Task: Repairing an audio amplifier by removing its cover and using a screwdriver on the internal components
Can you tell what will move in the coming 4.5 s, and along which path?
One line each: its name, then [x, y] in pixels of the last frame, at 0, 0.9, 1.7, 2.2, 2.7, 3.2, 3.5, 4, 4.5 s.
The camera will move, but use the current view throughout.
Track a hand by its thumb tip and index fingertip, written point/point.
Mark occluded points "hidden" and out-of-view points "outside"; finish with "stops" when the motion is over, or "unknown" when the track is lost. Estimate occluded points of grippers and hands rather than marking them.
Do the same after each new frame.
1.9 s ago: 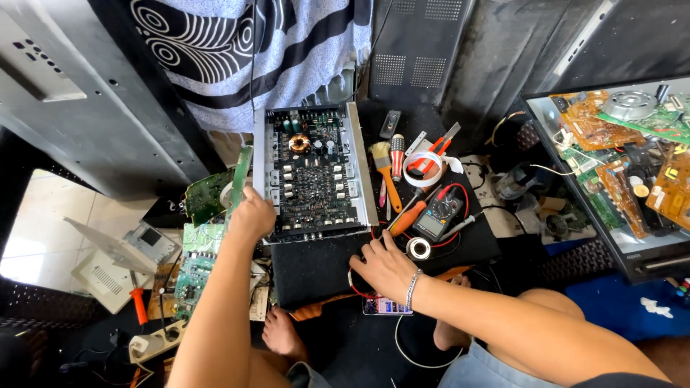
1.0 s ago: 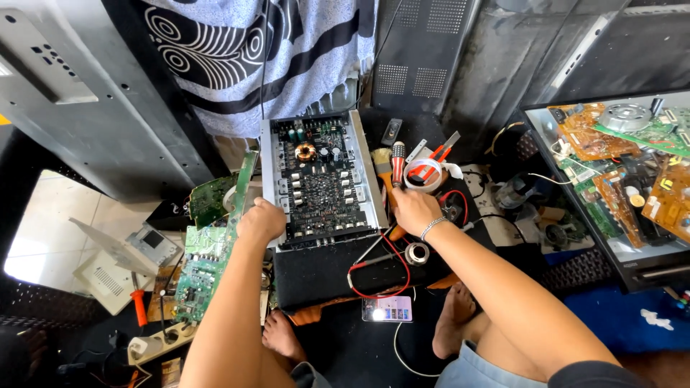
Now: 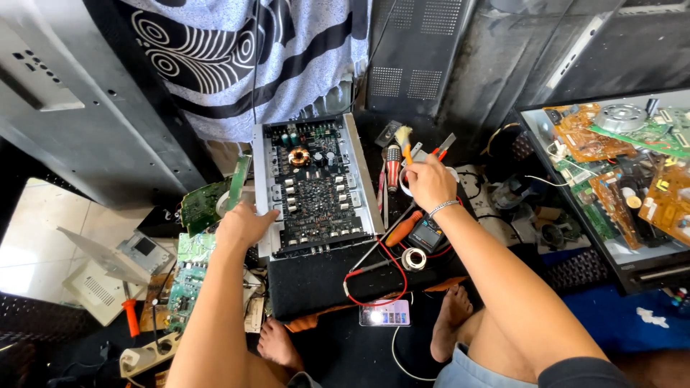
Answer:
orange-handled screwdriver: [387, 245] [387, 244] [417, 205] [391, 200] [394, 203] [414, 209] [405, 201] [401, 173] [462, 136]
multimeter probe with red lead: [369, 268] [369, 268] [369, 268] [369, 268] [369, 268] [369, 268] [378, 251] [380, 262] hidden
right hand: [408, 174]/[404, 173] [400, 242]/[390, 227] [406, 182]/[405, 163] [387, 214]/[377, 189] [380, 213]/[379, 215] [402, 223]/[401, 223] [400, 207]/[397, 209] [405, 165]/[397, 163] [484, 113]/[488, 120]

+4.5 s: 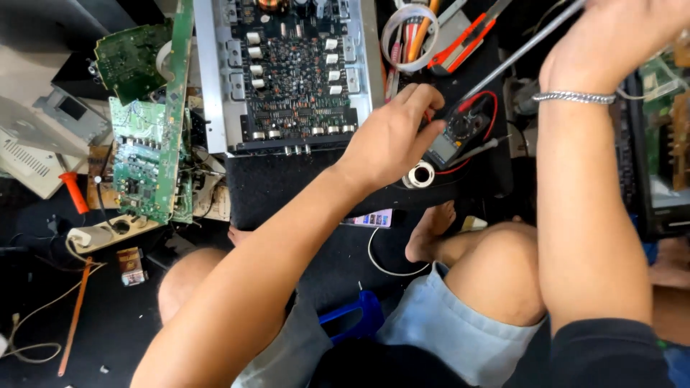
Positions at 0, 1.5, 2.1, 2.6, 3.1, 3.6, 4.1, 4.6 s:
orange-handled screwdriver: [561, 19] [409, 0] [397, 3] outside outside outside outside outside
left hand: [438, 126]/[438, 109] [362, 71]/[353, 74] [360, 70]/[352, 75] [284, 31]/[276, 9] [231, 44]/[207, 54] [222, 45]/[207, 60] [226, 51]/[205, 58] [228, 62]/[203, 70]

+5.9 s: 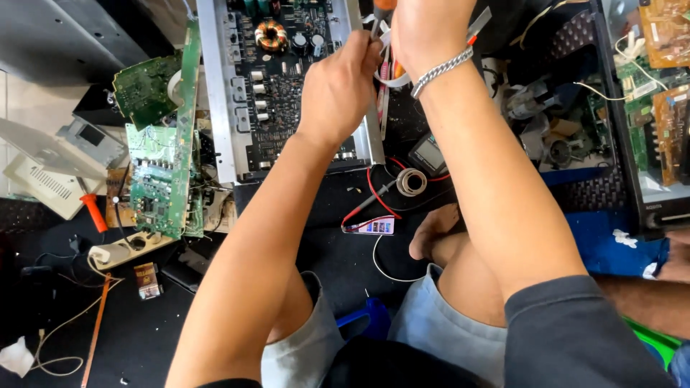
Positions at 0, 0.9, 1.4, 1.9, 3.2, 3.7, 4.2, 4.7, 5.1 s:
orange-handled screwdriver: [378, 19] [380, 25] [374, 41] hidden [413, 46] [445, 55] outside outside outside
small metal clamp plate: hidden hidden hidden hidden [359, 100] [357, 101] [350, 44] outside outside
left hand: [374, 50]/[364, 57] [382, 50]/[372, 43] [389, 46]/[359, 54] [375, 59]/[369, 60] [358, 115]/[349, 97] [357, 113]/[351, 96] [359, 56]/[350, 45] outside outside

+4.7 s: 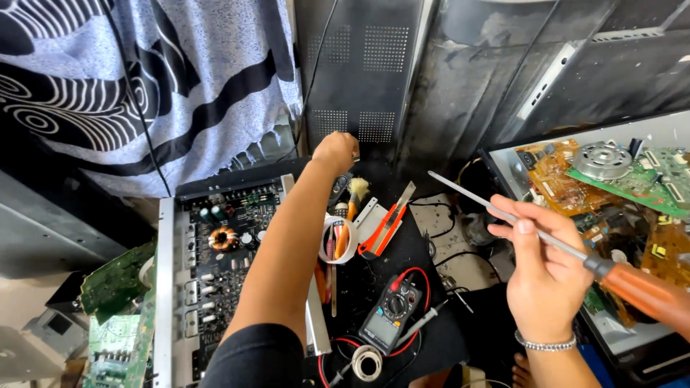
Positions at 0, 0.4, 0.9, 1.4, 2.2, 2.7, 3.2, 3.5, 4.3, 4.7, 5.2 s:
orange-handled screwdriver: [595, 265] [548, 250] [347, 245] [324, 252] [329, 246] [329, 249] [328, 249] [317, 215] [185, 257] [207, 239] [218, 256]
left hand: [340, 155]/[355, 153] [326, 156]/[332, 152] [254, 279]/[253, 262] [286, 278]/[284, 250] [287, 273]/[285, 254] [287, 273]/[286, 255] [287, 273]/[285, 256] [287, 259]/[290, 233] [195, 248]/[161, 225] [187, 254]/[164, 228] [200, 255]/[171, 231]
right hand: [523, 220]/[517, 209] [489, 219]/[478, 207] [314, 250]/[315, 251] [305, 253]/[308, 255] [307, 251]/[310, 259] [306, 253]/[308, 260] [305, 252]/[308, 259] [296, 234]/[299, 240] [192, 189]/[197, 190] [223, 180]/[234, 179] [241, 158]/[216, 185]

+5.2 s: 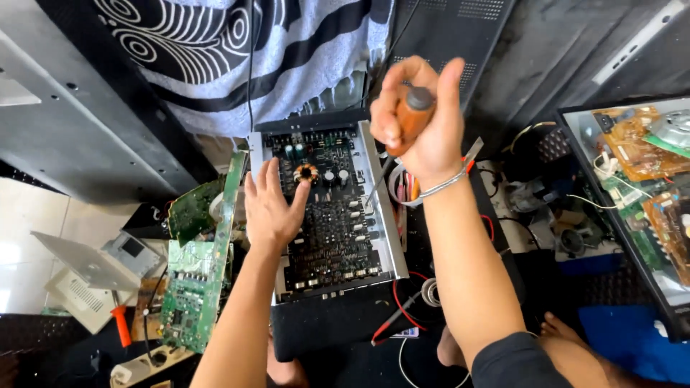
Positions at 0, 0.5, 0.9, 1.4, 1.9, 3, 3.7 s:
orange-handled screwdriver: [391, 160] [389, 148] [383, 142] [383, 137] [385, 166] [397, 178] [441, 122]
small metal clamp plate: hidden hidden hidden [365, 199] hidden [401, 179] [433, 129]
left hand: [306, 181]/[272, 159] [381, 178]/[379, 161] [386, 175]/[373, 174] [372, 208]/[364, 191] [371, 210]/[358, 196] [383, 195]/[377, 189] [359, 200]/[355, 171]
right hand: [442, 66]/[398, 94] [446, 77]/[362, 90] [376, 157]/[369, 151] [370, 163]/[363, 151] [374, 178]/[359, 176] [403, 188]/[399, 174] [442, 133]/[446, 132]

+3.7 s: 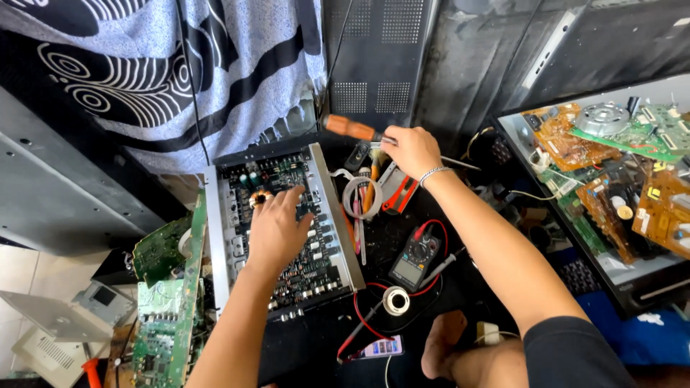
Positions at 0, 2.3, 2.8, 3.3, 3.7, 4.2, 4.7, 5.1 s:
orange-handled screwdriver: [379, 138] [348, 176] [338, 179] [328, 183] [343, 175] [345, 177] [339, 183] [337, 188]
right hand: [381, 148]/[386, 147] [336, 200]/[347, 154] unknown

